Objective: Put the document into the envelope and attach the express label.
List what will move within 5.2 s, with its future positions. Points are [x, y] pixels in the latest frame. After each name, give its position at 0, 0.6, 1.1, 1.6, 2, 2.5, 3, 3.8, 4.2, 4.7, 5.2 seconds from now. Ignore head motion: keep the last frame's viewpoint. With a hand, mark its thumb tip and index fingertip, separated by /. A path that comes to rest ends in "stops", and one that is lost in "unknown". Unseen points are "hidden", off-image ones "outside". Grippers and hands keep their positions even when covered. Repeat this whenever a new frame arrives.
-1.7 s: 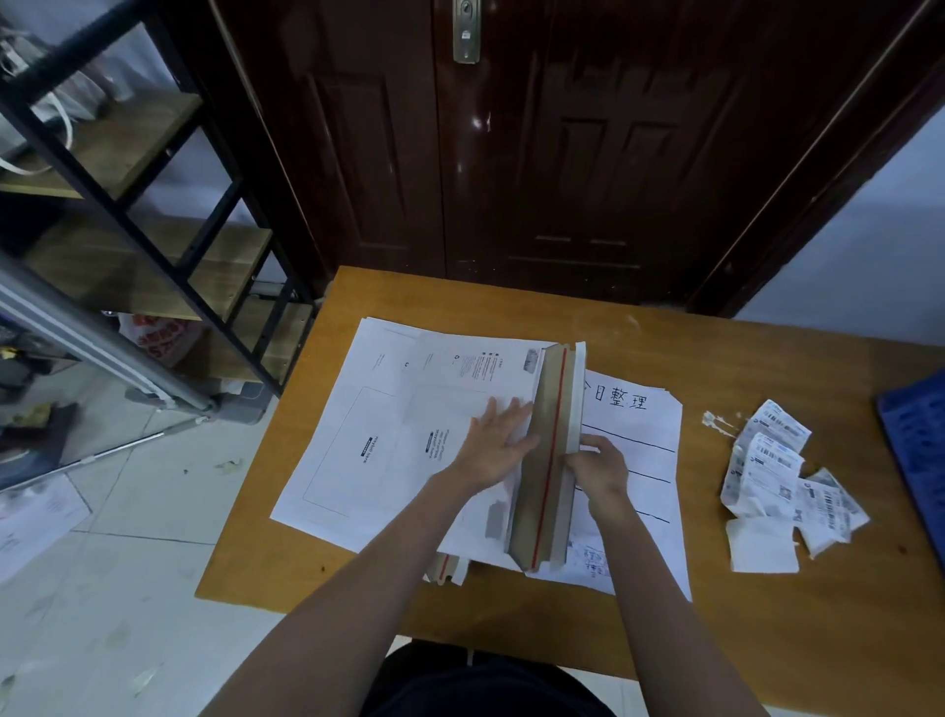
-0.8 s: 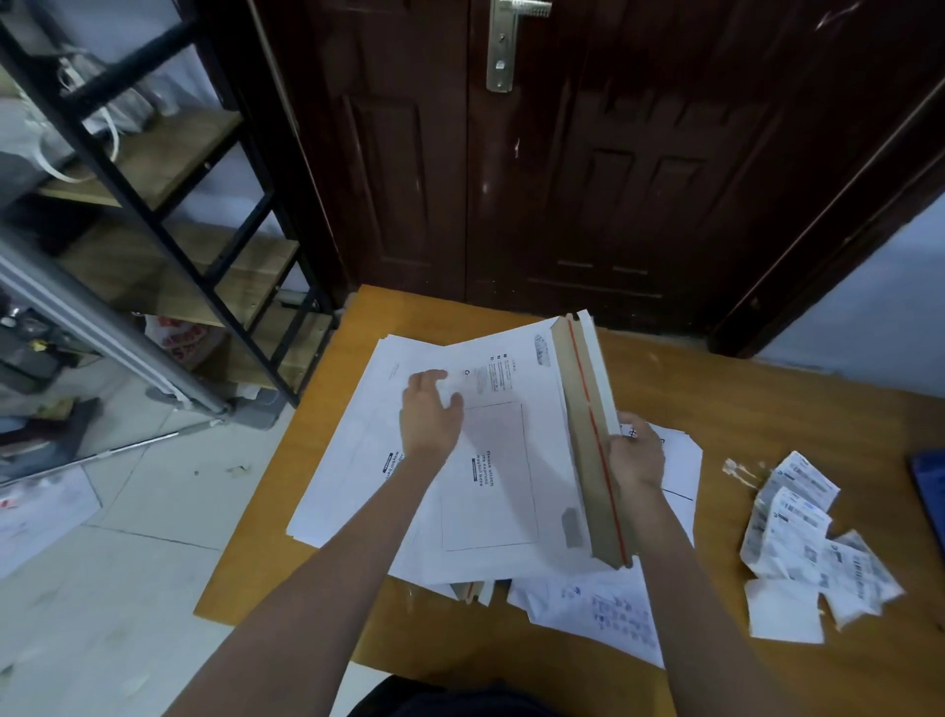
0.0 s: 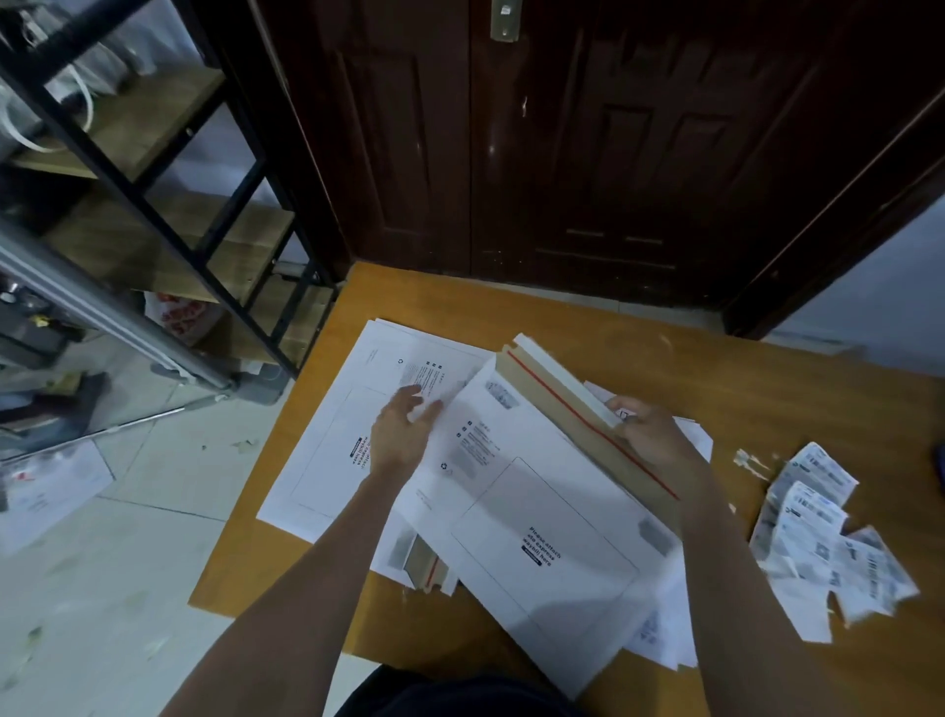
white STO express envelope: [539, 510] [525, 497] [526, 493] [521, 493] [516, 494] [517, 494] [521, 492] [522, 506] stops
left hand: [438, 400]/[419, 389] [443, 440]/[412, 411] [491, 432]/[486, 398] [489, 438]/[478, 413] [488, 443]/[469, 420] [487, 440]/[465, 422] [463, 432]/[413, 411] [460, 477]/[443, 429] [444, 455]/[445, 428] [440, 453]/[434, 416] [483, 404]/[485, 385]
right hand: [622, 432]/[596, 421] [578, 465]/[580, 437] [568, 446]/[580, 445] [565, 440]/[577, 445] [565, 452]/[591, 452] [567, 450]/[586, 447] [540, 419]/[541, 384] [467, 472]/[461, 415] [459, 479]/[447, 431] [469, 469]/[456, 423] [580, 432]/[568, 412]

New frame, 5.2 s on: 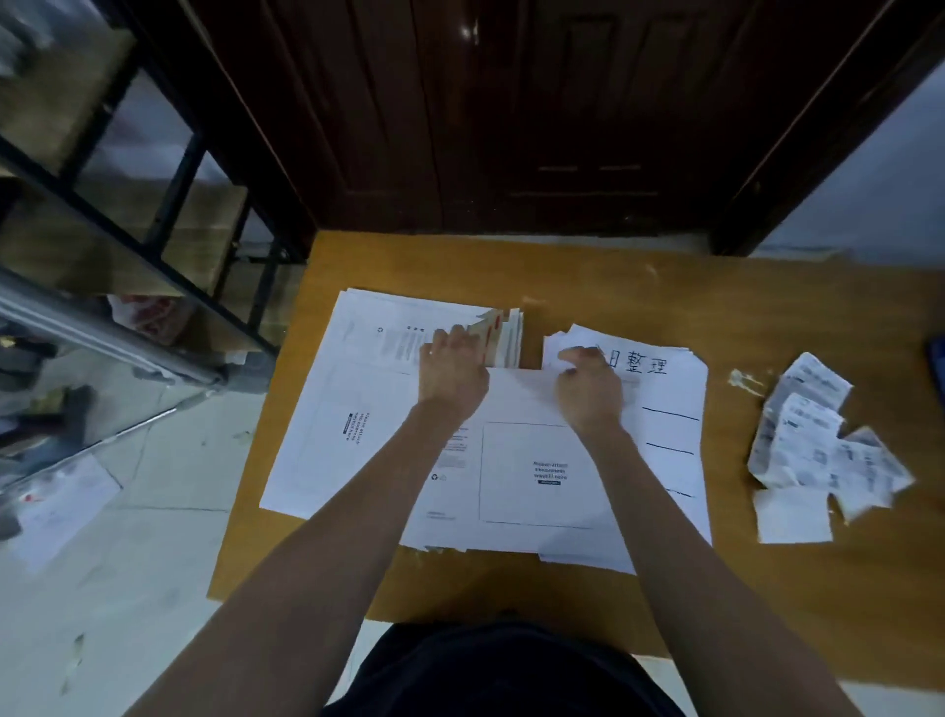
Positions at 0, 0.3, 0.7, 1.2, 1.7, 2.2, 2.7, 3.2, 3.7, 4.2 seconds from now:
printed express label: [803, 438] [803, 438] [803, 438] [803, 438] [803, 438] [798, 415] [741, 419] [721, 429] [733, 422] [716, 433]
left hand: [474, 361]/[474, 341] [587, 425]/[601, 389] [589, 443]/[603, 403] [599, 431]/[602, 410] [714, 461]/[712, 458] [786, 441]/[777, 433] [730, 432]/[730, 436] [696, 410]/[697, 411] [708, 437]/[698, 450] [695, 427]/[698, 440]
right hand: [576, 376]/[563, 357] [623, 435]/[613, 396] [618, 426]/[613, 412] [605, 445]/[610, 412] [778, 501]/[778, 483] [791, 479]/[781, 439] [754, 447]/[755, 443] [721, 438]/[721, 448] [700, 443]/[711, 459] [738, 437]/[719, 447]

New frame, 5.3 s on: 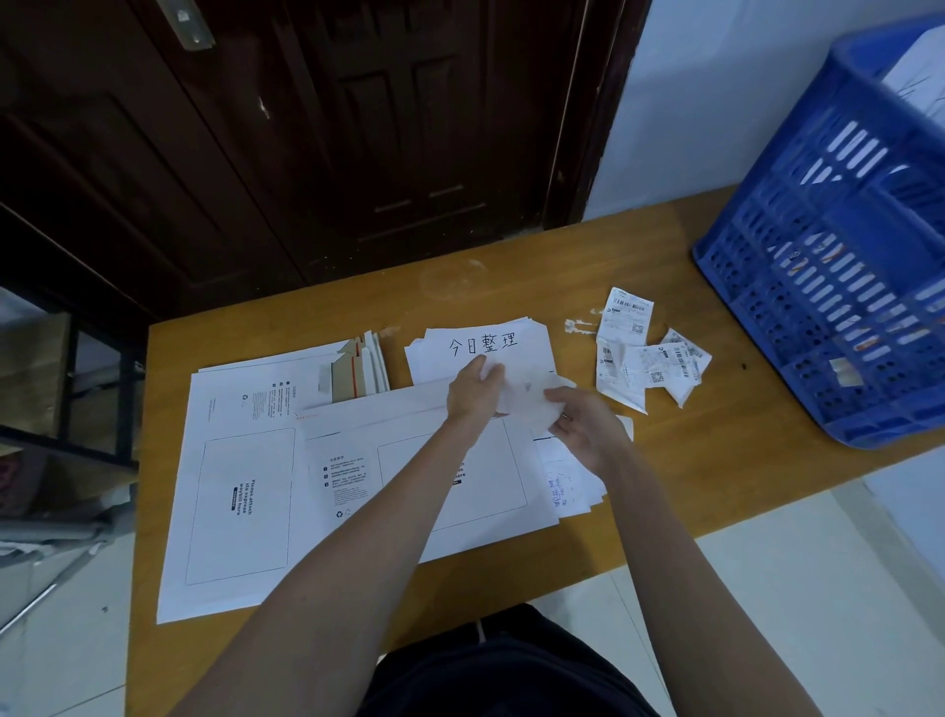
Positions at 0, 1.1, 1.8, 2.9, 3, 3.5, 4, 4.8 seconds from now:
printed express label: [527, 396] [536, 393] [530, 384] [500, 499] [510, 492] [501, 401] [426, 455] [448, 466]
translucent label backing paper: hidden [496, 367] [500, 338] [575, 356] [601, 357] [606, 346] stops
left hand: [496, 363]/[495, 358] [503, 351]/[493, 357] [492, 351]/[502, 366] [577, 334]/[559, 345] [597, 337]/[537, 333] [492, 375]/[486, 414] [418, 445]/[414, 444] [416, 441]/[409, 453]
right hand: [541, 394]/[536, 383] [570, 359]/[530, 366] [516, 390]/[513, 383] [505, 510]/[500, 494] [515, 506]/[508, 490] [496, 430]/[501, 403] [443, 416]/[450, 435] [452, 433]/[465, 451]

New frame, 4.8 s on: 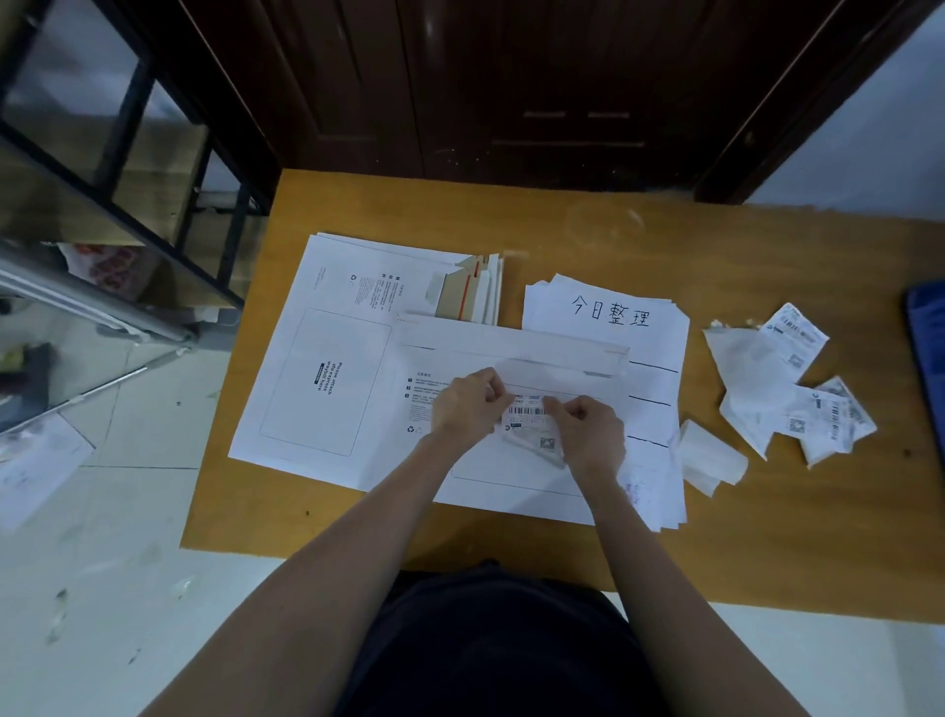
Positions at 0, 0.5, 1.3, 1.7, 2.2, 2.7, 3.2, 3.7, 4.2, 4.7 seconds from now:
printed express label: [532, 426] [534, 419] [531, 419] [532, 413] [534, 403] [537, 414] [531, 428] [531, 433] [532, 440] [531, 443]
left hand: [511, 389]/[500, 399] [514, 383]/[503, 390] [512, 379]/[496, 383] [512, 381]/[485, 377] [506, 377]/[487, 381] [517, 408]/[496, 416] [504, 421]/[495, 415] [508, 455]/[496, 430] [514, 464]/[508, 453] [510, 475]/[500, 453]
right hand: [549, 395]/[556, 419] [550, 389]/[557, 414] [548, 389]/[556, 415] [546, 386]/[572, 415] [555, 385]/[578, 411] [547, 410]/[566, 432] [547, 444]/[567, 438] [550, 466]/[566, 446] [533, 475]/[569, 457] [533, 486]/[569, 463]

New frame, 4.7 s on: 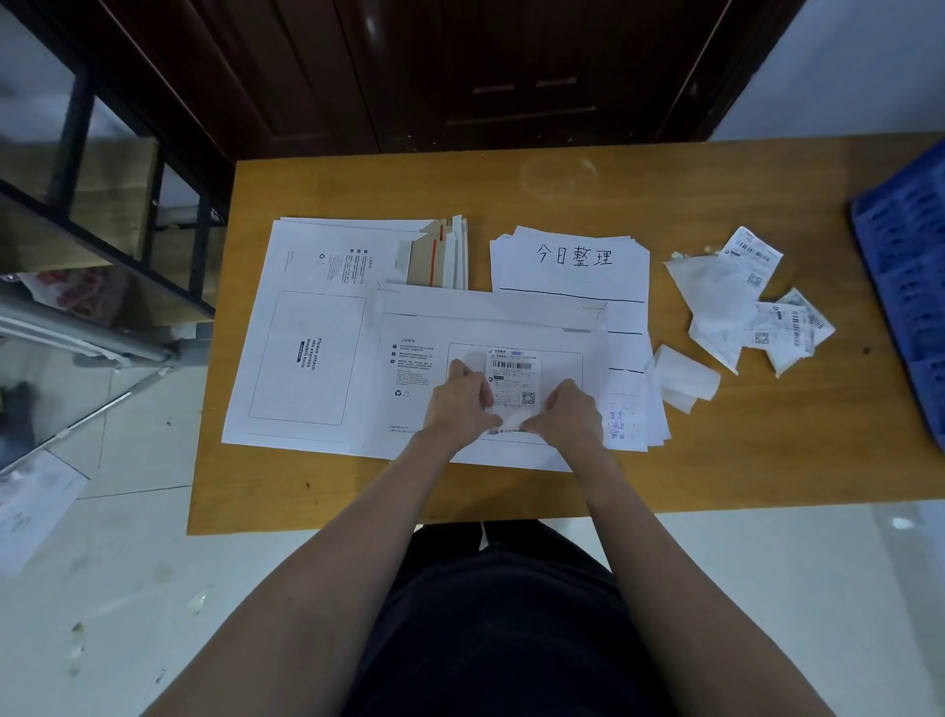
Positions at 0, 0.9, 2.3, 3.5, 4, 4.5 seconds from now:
left hand: [497, 423]/[485, 404] [498, 438]/[470, 403] [484, 361]/[460, 355] [554, 361]/[558, 351] [566, 358]/[559, 343] [590, 337]/[572, 328]
right hand: [521, 430]/[552, 404] [514, 438]/[552, 406] [549, 351]/[553, 392] [567, 388]/[614, 373] [584, 365]/[603, 363] [603, 332]/[581, 347]

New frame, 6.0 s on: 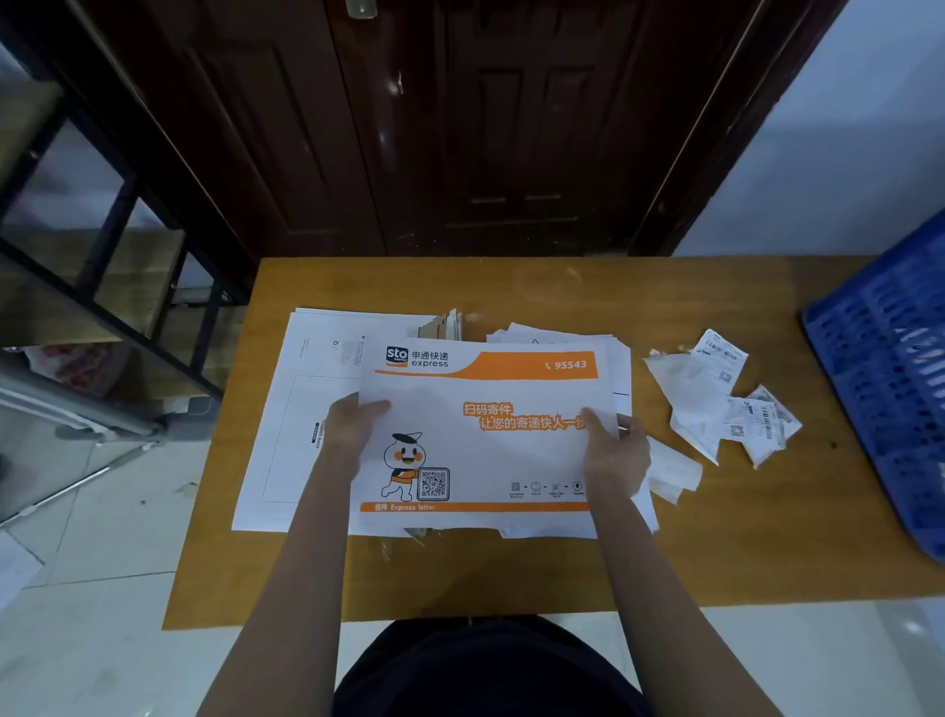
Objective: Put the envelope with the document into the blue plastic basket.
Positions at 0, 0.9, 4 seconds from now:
white STO express envelope: [486, 426] [757, 338] outside
left hand: [386, 405]/[389, 399] [639, 281]/[621, 255] outside/[922, 384]
right hand: [589, 408]/[611, 417] outside outside

